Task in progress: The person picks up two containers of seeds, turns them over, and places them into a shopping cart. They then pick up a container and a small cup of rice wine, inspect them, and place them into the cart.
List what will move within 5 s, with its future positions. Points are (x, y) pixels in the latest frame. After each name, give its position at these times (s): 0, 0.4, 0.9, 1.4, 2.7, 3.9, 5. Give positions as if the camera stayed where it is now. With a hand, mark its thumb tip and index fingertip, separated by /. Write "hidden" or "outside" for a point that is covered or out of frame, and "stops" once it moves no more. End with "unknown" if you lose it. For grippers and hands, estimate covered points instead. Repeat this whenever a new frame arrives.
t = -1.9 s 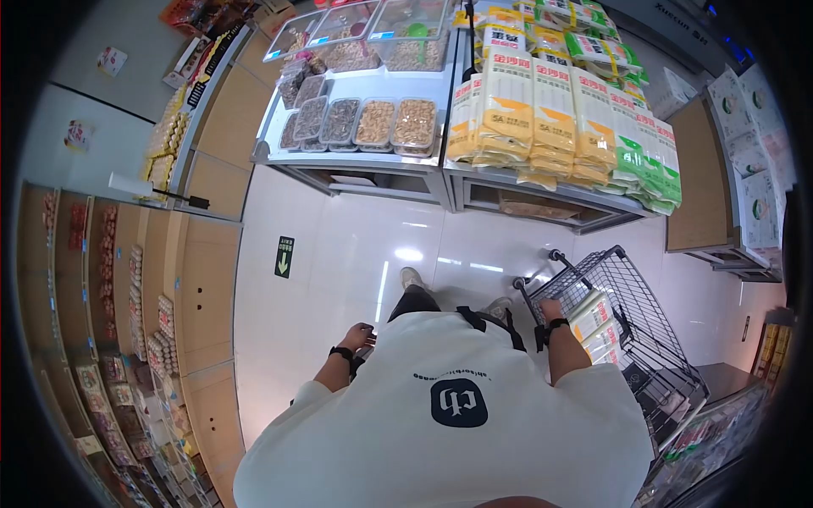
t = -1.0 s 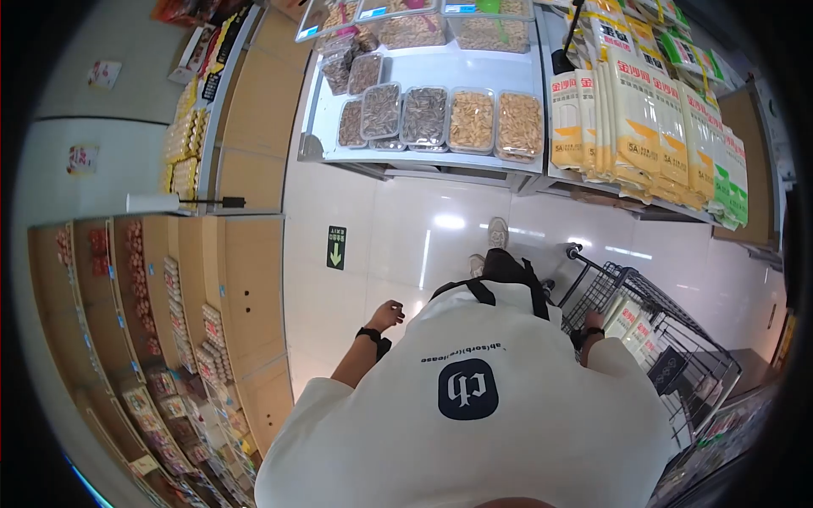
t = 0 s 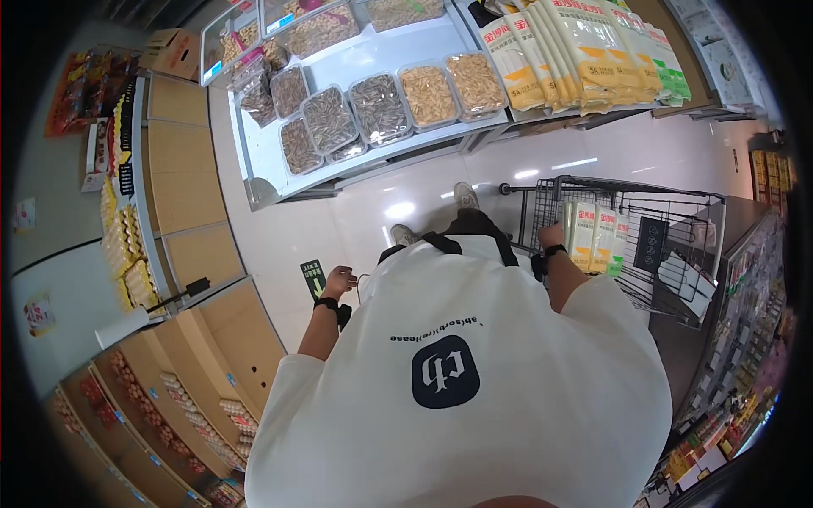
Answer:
wire shopping cart: (625, 248) (612, 244) (610, 238) (622, 232) (632, 238) stops
clear container of pumpkin seeds: (475, 83) (475, 83) (475, 83) (475, 83) (477, 84) (469, 83) (466, 107)
left hand: (350, 271)/(352, 270) (336, 288)/(338, 286) (342, 270)/(345, 267) (363, 251)/(366, 251) (473, 109)/(474, 121) (442, 86)/(432, 81) (420, 129)/(444, 110)
right hand: (543, 230)/(557, 223) (514, 241)/(521, 222) (508, 249)/(514, 232) (538, 187)/(539, 185) (502, 92)/(496, 97) (504, 68)/(490, 67) (494, 89)/(491, 80)

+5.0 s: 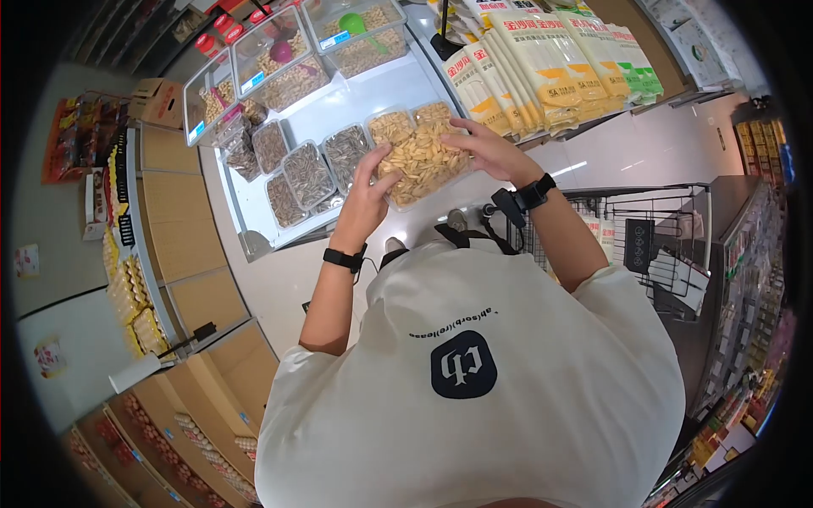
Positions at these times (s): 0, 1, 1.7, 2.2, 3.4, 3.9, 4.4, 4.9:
clear container of pumpkin seeds: (424, 160) (457, 204) (552, 231) (525, 238) (535, 228) stops
clear container of pumpkin seeds: (390, 126) (390, 126) (390, 126) (390, 126) (390, 126) (390, 126) (397, 141) (436, 169)
left hand: (384, 188)/(402, 170) (431, 210)/(431, 189) (577, 225)/(577, 204) (550, 229)/(544, 216) (488, 200)/(492, 200) (396, 178)/(401, 182) (391, 173)/(395, 176) (397, 170)/(393, 160)
right hand: (448, 139)/(449, 125) (489, 225)/(502, 198) (586, 262)/(591, 248) (553, 252)/(553, 255) (554, 213)/(551, 209) (435, 149)/(436, 141) (424, 148)/(421, 156) (471, 152)/(466, 157)

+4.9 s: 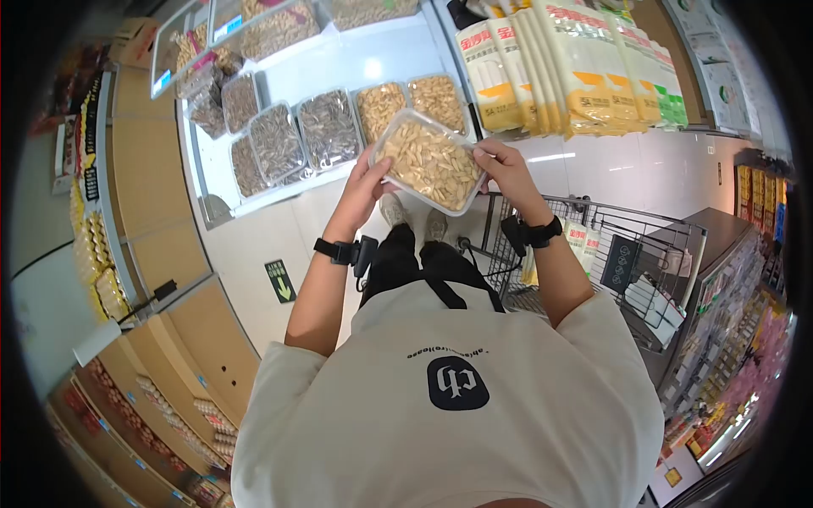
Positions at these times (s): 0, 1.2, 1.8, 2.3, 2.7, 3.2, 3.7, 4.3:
clear container of pumpkin seeds: (429, 161) (497, 188) (478, 177) (478, 181) (484, 187) (490, 197) (497, 201) (473, 198)
left hand: (381, 158)/(378, 141) (390, 185)/(452, 178) (401, 192)/(413, 152) (438, 207)/(431, 179) (443, 207)/(441, 176) (438, 205)/(426, 156) (437, 199)/(423, 149) (431, 200)/(431, 188)
right hand: (476, 152)/(468, 154) (583, 232)/(571, 149) (558, 200)/(531, 157) (541, 217)/(532, 166) (541, 207)/(531, 205) (548, 223)/(559, 146) (556, 245)/(563, 158) (525, 173)/(521, 147)

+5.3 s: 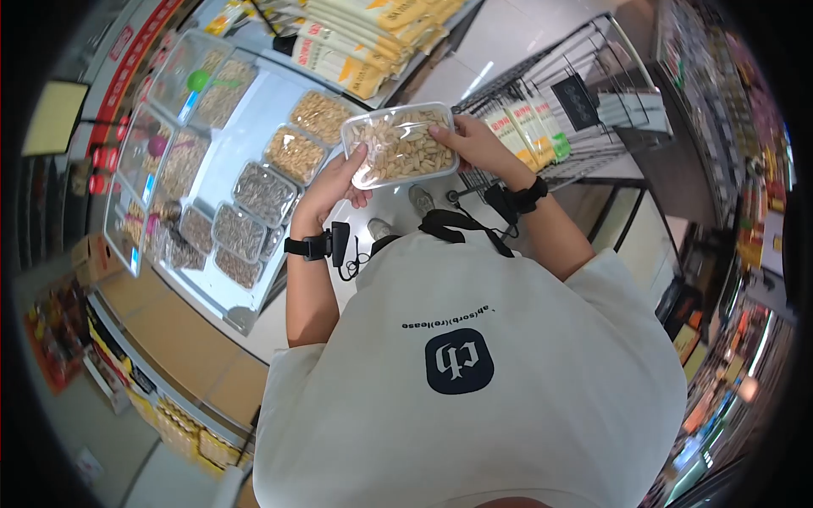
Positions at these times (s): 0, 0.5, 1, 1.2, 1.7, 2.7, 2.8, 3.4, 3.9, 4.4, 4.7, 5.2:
clear container of pumpkin seeds: (400, 145) (504, 164) (493, 137) (480, 131) (484, 121) stops
clear container of sunflower seeds: (266, 193) (266, 193) (266, 193) (266, 193) (266, 193) (266, 193) (266, 193) (296, 191) (298, 186) (292, 177) (287, 182) (296, 191)
left hand: (361, 141)/(368, 174) (495, 146)/(478, 152) (487, 120)/(476, 120) (475, 120)/(468, 105) (478, 121)/(476, 119) (289, 286)/(293, 281) (283, 268)/(286, 262) (291, 220)/(299, 221) (275, 222)/(279, 205) (263, 217)/(269, 202) (264, 224)/(260, 206) (283, 234)/(250, 204)
right hand: (433, 129)/(441, 138) (528, 172)/(519, 183) (508, 147)/(499, 153) (492, 141)/(484, 146) (494, 149)/(491, 155) (313, 186)/(311, 178) (290, 189)/(295, 178) (318, 175)/(314, 172) (313, 156)/(307, 142) (316, 162)/(308, 158) (314, 171)/(304, 156) (340, 184)/(291, 145)

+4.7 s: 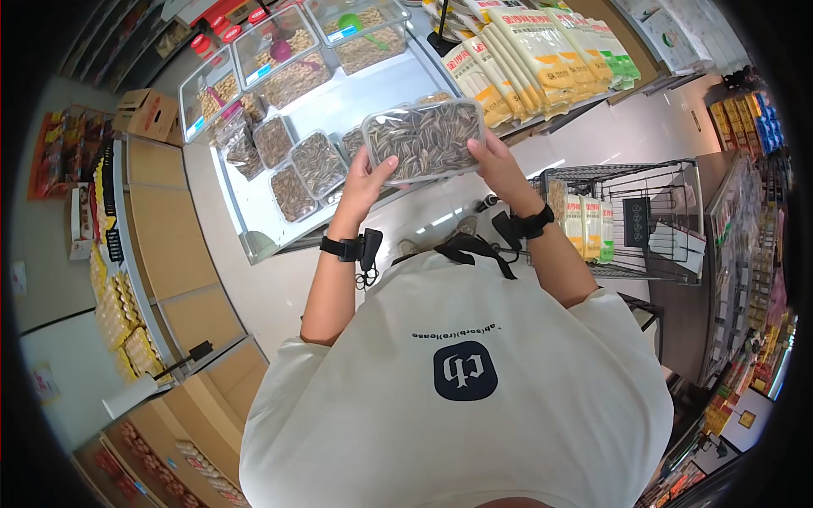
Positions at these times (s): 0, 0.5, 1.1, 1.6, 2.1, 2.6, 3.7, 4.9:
clear container of sunflower seeds: (424, 141) (427, 153) (449, 143) (519, 172) (574, 208) (553, 244) (547, 244) hidden
left hand: (394, 157)/(391, 143) (398, 178)/(393, 134) (415, 163)/(410, 136) (498, 174)/(514, 137) (578, 192)/(578, 184) (568, 233)/(559, 225) (551, 239)/(543, 235) (364, 180)/(368, 177)
right hand: (468, 143)/(458, 129) (471, 169)/(460, 114) (481, 157)/(486, 124) (562, 159)/(546, 149) (595, 218)/(593, 206) (571, 251)/(572, 253) (566, 252)/(561, 253) (500, 153)/(497, 150)

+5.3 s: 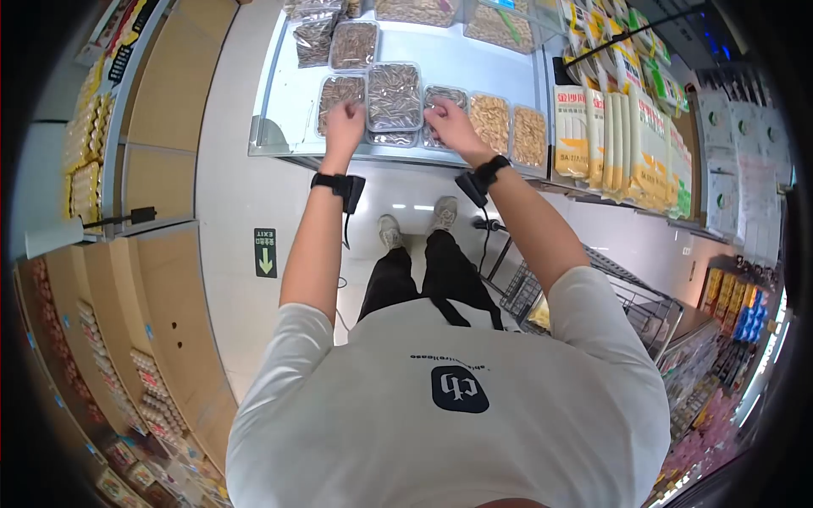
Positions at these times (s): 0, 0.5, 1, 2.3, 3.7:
clear container of sunflower seeds: (394, 98) (457, 163) (600, 242) (660, 307) (585, 331)
left hand: (362, 108)/(357, 109) (438, 178)/(426, 170) (586, 251)/(589, 199) (651, 308)/(645, 295) (586, 325)/(583, 303)
right hand: (427, 112)/(428, 107) (483, 191)/(487, 168) (606, 274)/(620, 242) (665, 335)/(683, 305) (585, 345)/(584, 324)

